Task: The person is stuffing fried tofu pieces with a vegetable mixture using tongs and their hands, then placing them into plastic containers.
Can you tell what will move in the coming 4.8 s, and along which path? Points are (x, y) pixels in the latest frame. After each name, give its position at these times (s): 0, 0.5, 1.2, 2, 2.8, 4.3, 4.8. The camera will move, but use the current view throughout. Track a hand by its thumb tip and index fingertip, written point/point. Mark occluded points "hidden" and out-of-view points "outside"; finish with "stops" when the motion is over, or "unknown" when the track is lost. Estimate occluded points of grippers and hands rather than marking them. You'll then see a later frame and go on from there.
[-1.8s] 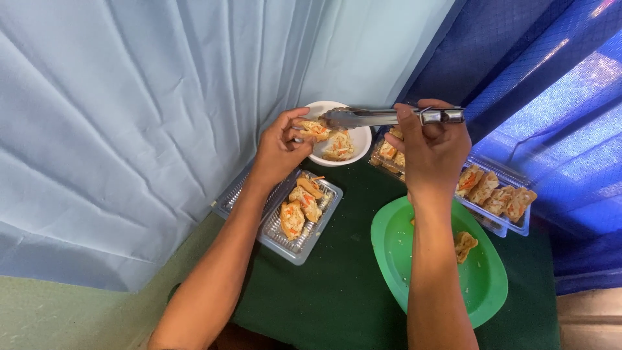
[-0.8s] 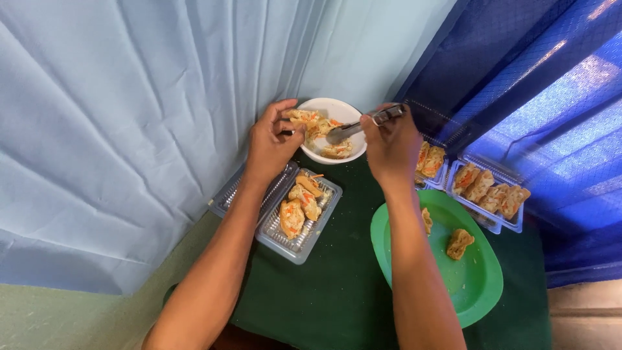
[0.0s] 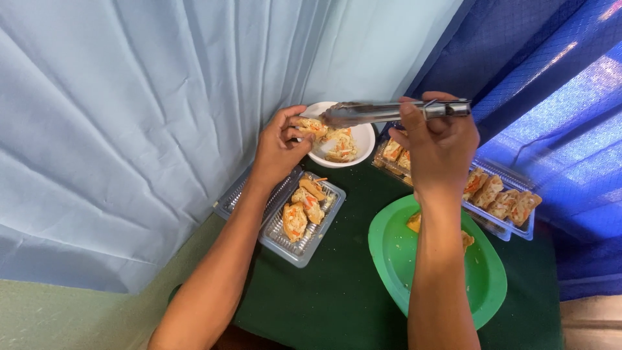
metal tongs: (393, 113) (384, 119) (402, 119) (394, 126) (372, 121) (401, 111) (396, 116)
left hand: (312, 138)/(302, 107) (313, 139)/(303, 108) (314, 137)/(303, 107) (319, 136)/(299, 123) (314, 141)/(303, 115) (314, 137)/(299, 112) (310, 134)/(311, 118)
right hand: (408, 103)/(423, 96) (397, 110)/(408, 108) (414, 110)/(431, 103) (396, 117)/(416, 108) (368, 117)/(391, 107) (418, 105)/(436, 100) (407, 109)/(429, 104)

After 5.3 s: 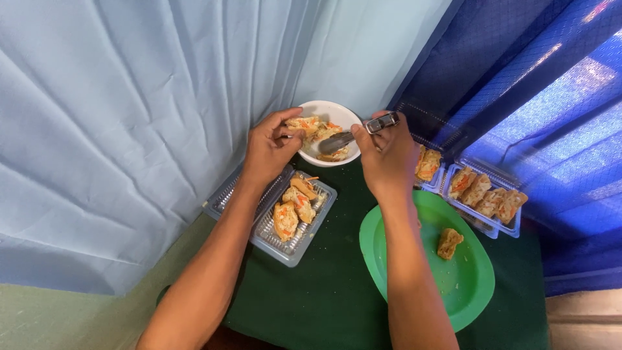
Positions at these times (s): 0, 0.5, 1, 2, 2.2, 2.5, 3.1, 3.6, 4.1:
metal tongs: (357, 132) (360, 130) (391, 119) (383, 118) (382, 120) (382, 121) (380, 120) (397, 115) (374, 128)
left hand: (302, 135)/(300, 109) (304, 134)/(296, 107) (304, 135)/(296, 108) (308, 138)/(298, 107) (306, 137)/(297, 109) (307, 139)/(299, 111) (313, 143)/(304, 114) (310, 141)/(299, 110) (300, 131)/(288, 104)
right hand: (354, 125)/(374, 119) (358, 123)/(375, 117) (399, 113)/(415, 109) (399, 107)/(408, 109) (398, 111)/(406, 111) (397, 112)/(402, 113) (390, 110)/(399, 111) (412, 108)/(426, 104) (383, 120)/(402, 115)

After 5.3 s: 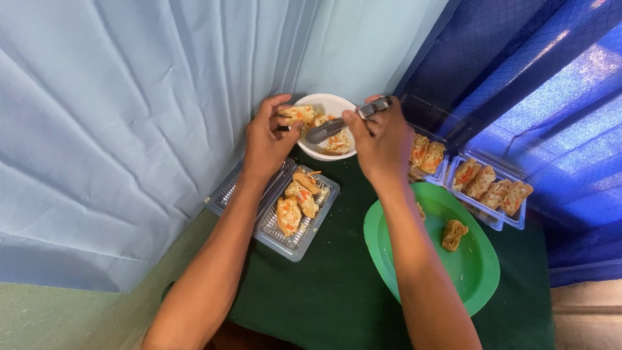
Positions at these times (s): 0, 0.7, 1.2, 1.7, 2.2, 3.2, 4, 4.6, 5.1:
metal tongs: (347, 120) (390, 105) (390, 102) (373, 113) (389, 107) (388, 106) (350, 123) (366, 113) (355, 118)
right hand: (345, 111)/(364, 104) (404, 98)/(419, 91) (407, 93)/(421, 90) (391, 102)/(398, 105) (409, 93)/(422, 95) (402, 98)/(420, 93) (346, 114)/(360, 111) (359, 106)/(381, 98) (348, 112)/(367, 110)

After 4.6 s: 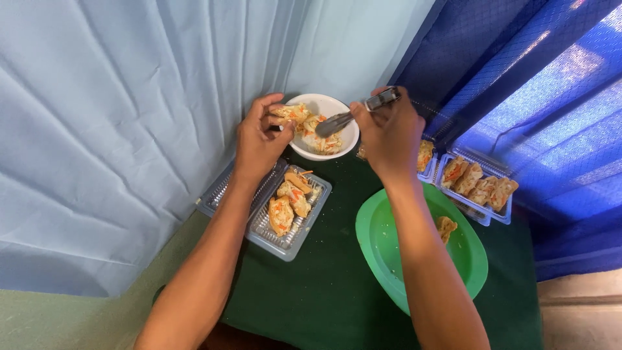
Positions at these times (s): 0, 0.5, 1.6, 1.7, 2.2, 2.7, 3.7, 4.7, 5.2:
metal tongs: (356, 112) (345, 117) (371, 110) (381, 107) (373, 101) (362, 118) (372, 107) (375, 109) (367, 117)
right hand: (349, 105)/(370, 97) (338, 111)/(357, 109) (381, 99)/(392, 102) (395, 96)/(405, 98) (388, 93)/(402, 91) (367, 108)/(389, 106) (385, 100)/(402, 96) (401, 100)/(404, 104) (391, 104)/(391, 115)

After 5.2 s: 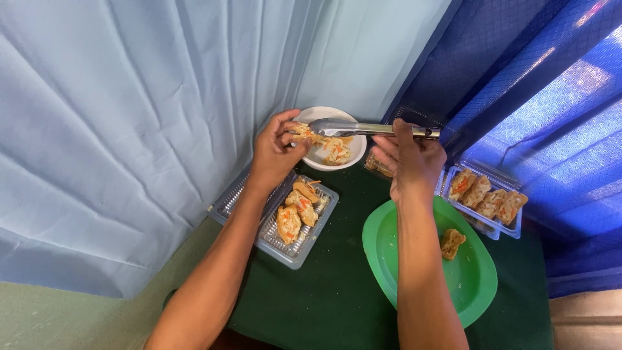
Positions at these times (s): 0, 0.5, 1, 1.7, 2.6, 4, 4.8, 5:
metal tongs: (373, 129) (377, 125) (371, 126) (364, 129) (342, 156) (340, 170) stops
stuffed fried tofu piece: (304, 133) (308, 134) (306, 134) (305, 138) (284, 148) (270, 255) stops
left hand: (309, 143)/(296, 113) (309, 145)/(304, 124) (308, 144)/(295, 110) (310, 145)/(298, 116) (292, 152)/(274, 118) (269, 248)/(271, 213) (267, 253)/(273, 198) (269, 253)/(274, 191)
right hand: (396, 118)/(397, 128) (402, 117)/(403, 124) (396, 118)/(397, 127) (389, 117)/(391, 125) (344, 163)/(370, 152) (305, 246)/(305, 213) stops

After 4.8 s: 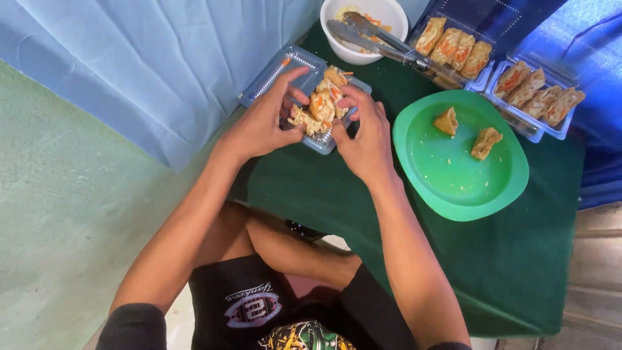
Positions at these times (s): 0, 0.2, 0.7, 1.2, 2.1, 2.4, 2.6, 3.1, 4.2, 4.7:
left hand: (301, 130)/(309, 72) (303, 132)/(309, 67) (295, 120)/(294, 95) (297, 108)/(295, 89) (364, 129)/(372, 123) (370, 126)/(377, 117) (372, 122)/(372, 126) (365, 108)/(367, 121) (389, 73)/(400, 78) (327, 84)/(329, 78)
right hand: (340, 126)/(341, 90) (338, 123)/(341, 90) (344, 116)/(339, 104) (350, 111)/(345, 98) (384, 122)/(381, 116) (387, 123)/(383, 115) (392, 123)/(387, 116) (404, 123)/(395, 127) (407, 111)/(408, 90) (351, 96)/(353, 88)

